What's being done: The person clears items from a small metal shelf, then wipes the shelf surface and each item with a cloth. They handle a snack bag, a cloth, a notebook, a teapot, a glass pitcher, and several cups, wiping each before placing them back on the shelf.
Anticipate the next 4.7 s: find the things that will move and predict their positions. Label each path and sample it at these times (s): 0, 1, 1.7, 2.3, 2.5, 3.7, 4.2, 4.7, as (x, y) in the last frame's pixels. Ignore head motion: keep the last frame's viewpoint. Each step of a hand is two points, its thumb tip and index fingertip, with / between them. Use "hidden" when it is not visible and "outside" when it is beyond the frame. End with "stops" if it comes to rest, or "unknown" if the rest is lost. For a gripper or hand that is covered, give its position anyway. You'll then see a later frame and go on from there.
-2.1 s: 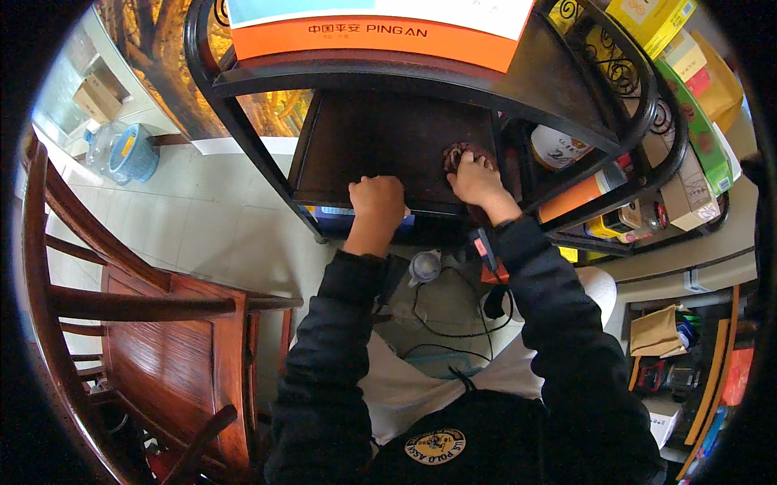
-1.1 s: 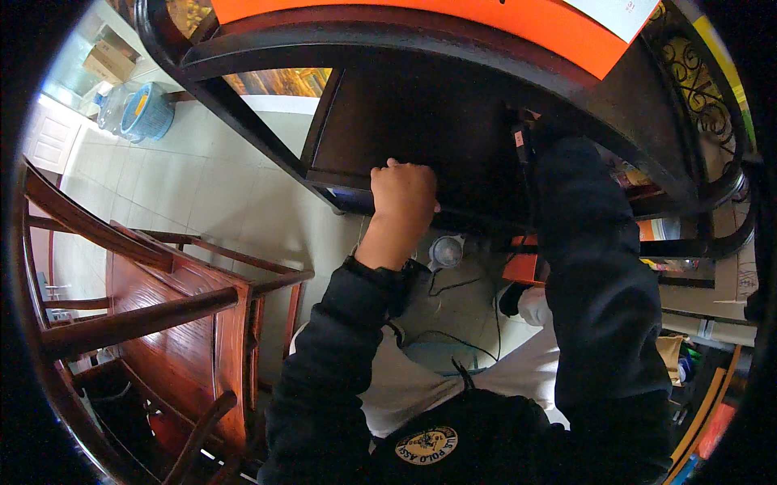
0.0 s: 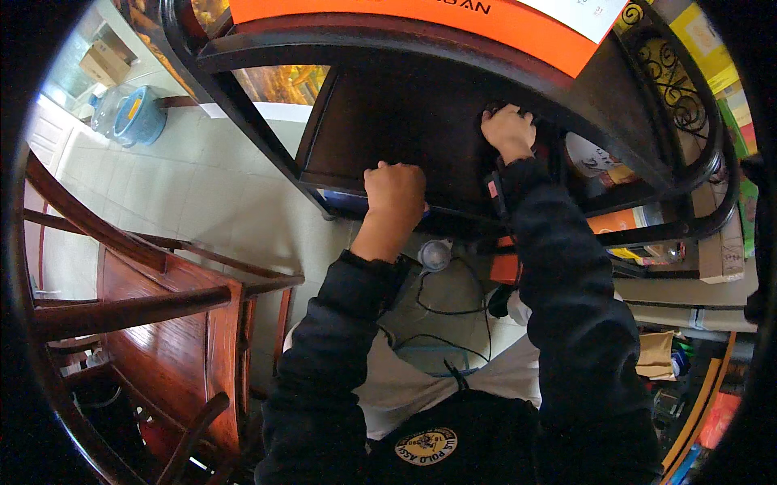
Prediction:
brown cloth: (495, 114) hidden (382, 69) (361, 63) (360, 66) (382, 92) (475, 101) (502, 127)
left hand: (416, 207)/(407, 190) (416, 195)/(416, 189) (389, 198)/(365, 169) (388, 196)/(365, 167) (384, 189)/(365, 165) (385, 198)/(356, 167) stops
right hand: (484, 115)/(509, 117) (478, 86)/(490, 86) (382, 78)/(390, 63) (358, 73)/(356, 59) (363, 81)/(356, 66) (377, 103)/(378, 80) (466, 107)/(475, 95) (485, 131)/(507, 124)

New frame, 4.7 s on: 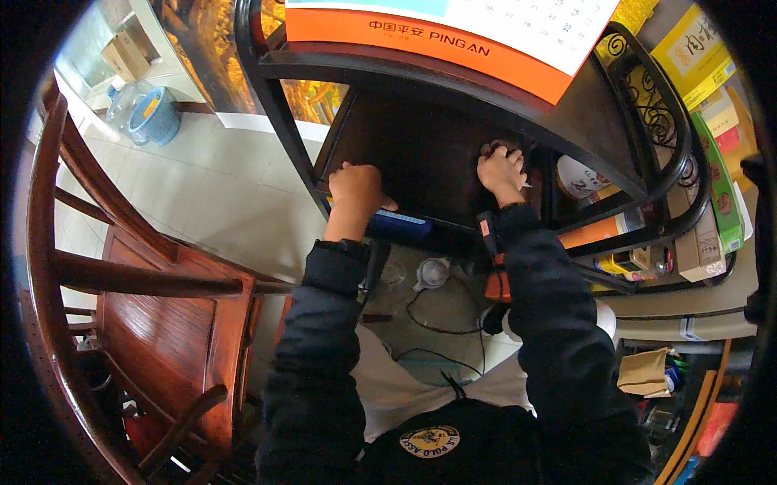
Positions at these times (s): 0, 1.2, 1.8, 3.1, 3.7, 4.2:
brown cloth: (499, 152) (406, 115) (420, 148) (473, 185) (411, 170) (395, 154)
left hand: (390, 212)/(369, 183) (394, 209)/(362, 176) (383, 199)/(353, 171) (378, 199)/(352, 182) (325, 185)/(317, 186) (327, 194)/(328, 193)
right hand: (484, 155)/(504, 149) (395, 128)/(403, 108) (368, 168)/(350, 151) (457, 197)/(460, 172) (357, 177)/(353, 154) (351, 184)/(333, 175)

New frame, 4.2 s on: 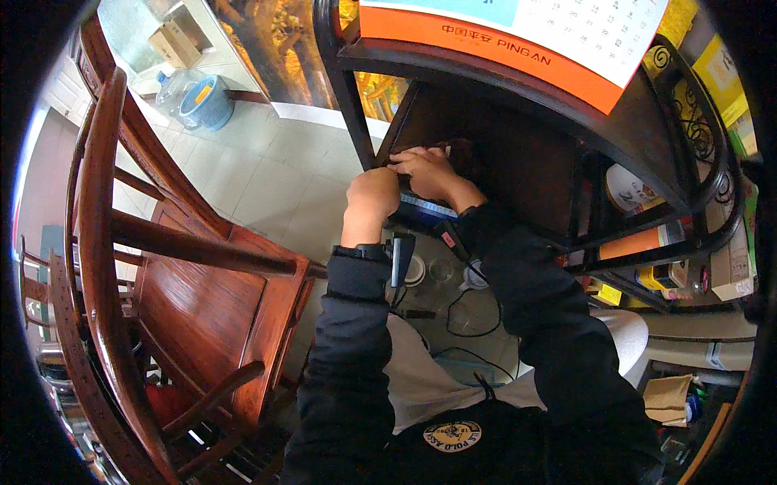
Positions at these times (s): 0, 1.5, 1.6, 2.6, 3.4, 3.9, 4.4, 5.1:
brown cloth: (454, 154) (542, 185) (536, 176) (500, 162) (512, 188) (464, 195) (400, 172) (538, 249)
left hand: (387, 187)/(388, 187) (505, 214)/(498, 185) (533, 203)/(527, 174) (547, 192)/(543, 162) (538, 228)/(552, 228) (458, 207)/(475, 193) (401, 189)/(398, 163) (537, 262)/(544, 251)
right hand: (410, 179)/(393, 170) (554, 190)/(540, 170) (546, 193)/(543, 163) (557, 242)/(566, 231) (552, 241)/(564, 231) (549, 244)/(562, 235) (548, 255)/(559, 237) (545, 252)/(555, 231)

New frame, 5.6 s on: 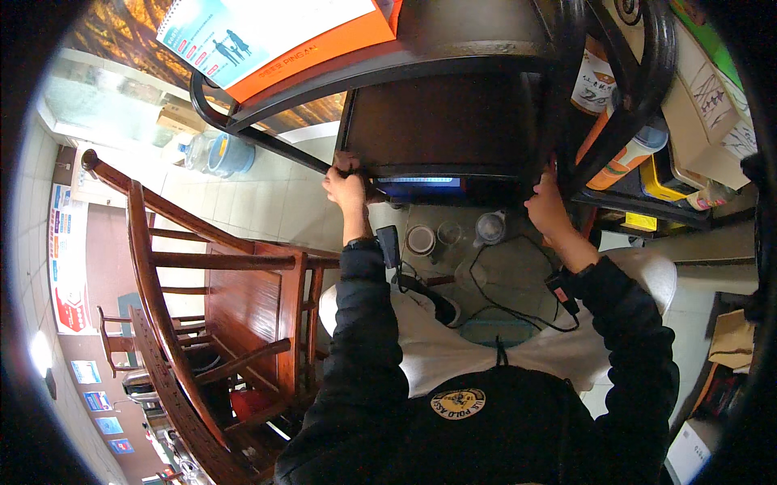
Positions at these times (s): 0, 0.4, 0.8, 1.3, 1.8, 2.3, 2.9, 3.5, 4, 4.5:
brown cloth: (347, 165) (424, 165) (499, 176) (541, 215) (537, 236) (530, 242) (528, 243) (521, 246) (498, 248) (510, 254)
glass pitcher with wooden handle: (471, 278) (471, 278) (471, 278) (471, 278) (471, 278) (471, 278) (471, 278) (482, 277) (474, 268) (435, 246)
left hand: (355, 175)/(342, 166) (435, 191)/(421, 158) (506, 187)/(500, 158) (545, 235)/(521, 197) (445, 235)/(443, 235) (468, 274)/(457, 265) (453, 281)/(445, 281) (464, 285)/(459, 286) (460, 272)/(458, 270) (412, 255)/(408, 253)
right hand: (532, 192)/(541, 165) (524, 201)/(541, 173) (537, 206)/(542, 177) (542, 209)/(540, 201) (536, 232)/(551, 218) (531, 238)/(544, 225) (533, 244)/(542, 231) (524, 246)/(534, 234) (502, 246)/(510, 232) (504, 245)/(508, 234)

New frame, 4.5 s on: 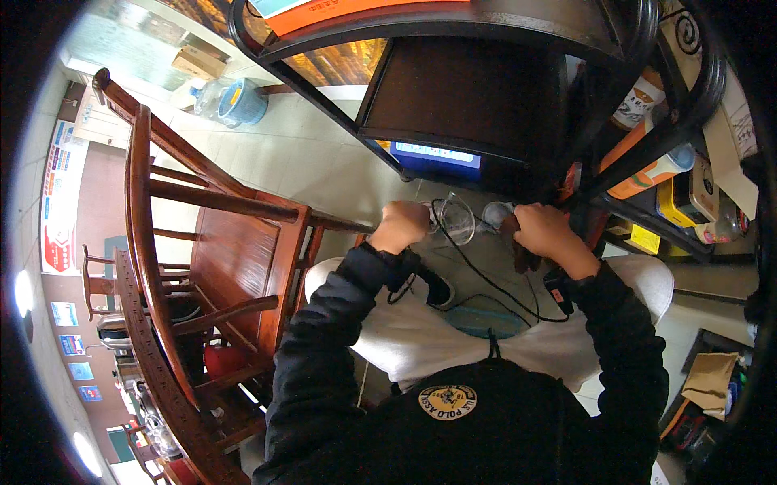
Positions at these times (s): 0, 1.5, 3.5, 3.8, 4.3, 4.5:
brown cloth: (521, 244) (508, 237) (488, 164) (488, 154) (510, 163) (525, 172)
glass pitcher with wooden handle: (453, 219) (434, 141) (430, 120) (431, 120) (461, 151) (473, 156)
left hand: (419, 229)/(416, 226) (419, 193)/(411, 190) (449, 185)/(445, 184) (456, 192)/(452, 192) (456, 220)/(448, 217) (458, 230)/(451, 224)
right hand: (517, 233)/(521, 223) (505, 203)/(507, 201) (473, 189)/(463, 165) (469, 181)/(455, 151) (518, 123)/(504, 114) (534, 152)/(524, 124)

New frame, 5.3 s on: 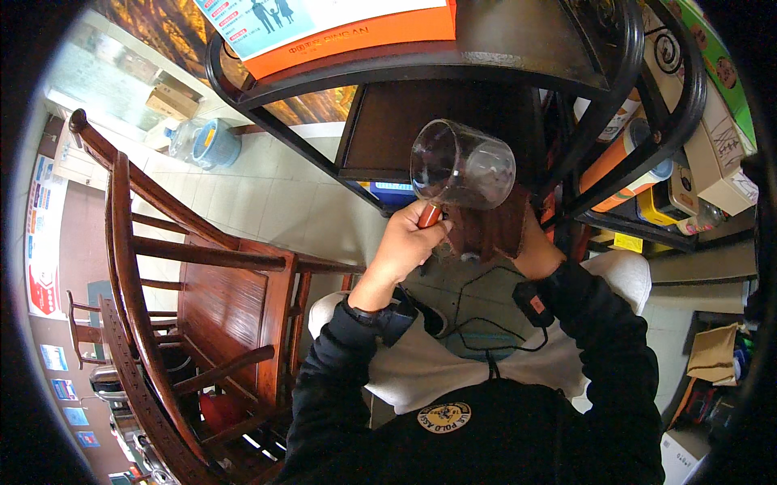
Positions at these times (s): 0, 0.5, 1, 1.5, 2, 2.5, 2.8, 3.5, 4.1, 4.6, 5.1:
brown cloth: (488, 227) (500, 197) (497, 231) (527, 182) (499, 241) (506, 250) (510, 250) (527, 249) (528, 250) (523, 253) (519, 252)
glass pitcher with wooden handle: (463, 165) (448, 170) (479, 185) (421, 175) (385, 93) hidden hidden hidden (386, 84) stops
left hand: (447, 227)/(447, 220) (432, 229)/(433, 215) (451, 241)/(453, 221) (400, 225)/(396, 209) (367, 104)/(364, 109) (365, 88)/(358, 86) (367, 76)/(359, 73) (385, 82)/(366, 77) (477, 251)/(471, 241) (481, 260)/(472, 254) (483, 256)/(481, 263)
right hand: (481, 199)/(463, 181) (517, 163)/(490, 158) (522, 177)/(491, 170) (545, 158)/(511, 155) (504, 207)/(484, 216) (511, 222)/(489, 226) (514, 224)/(495, 227) (527, 225)/(524, 221) (527, 235)/(528, 225) (523, 244)/(523, 229) (522, 244)/(518, 230)

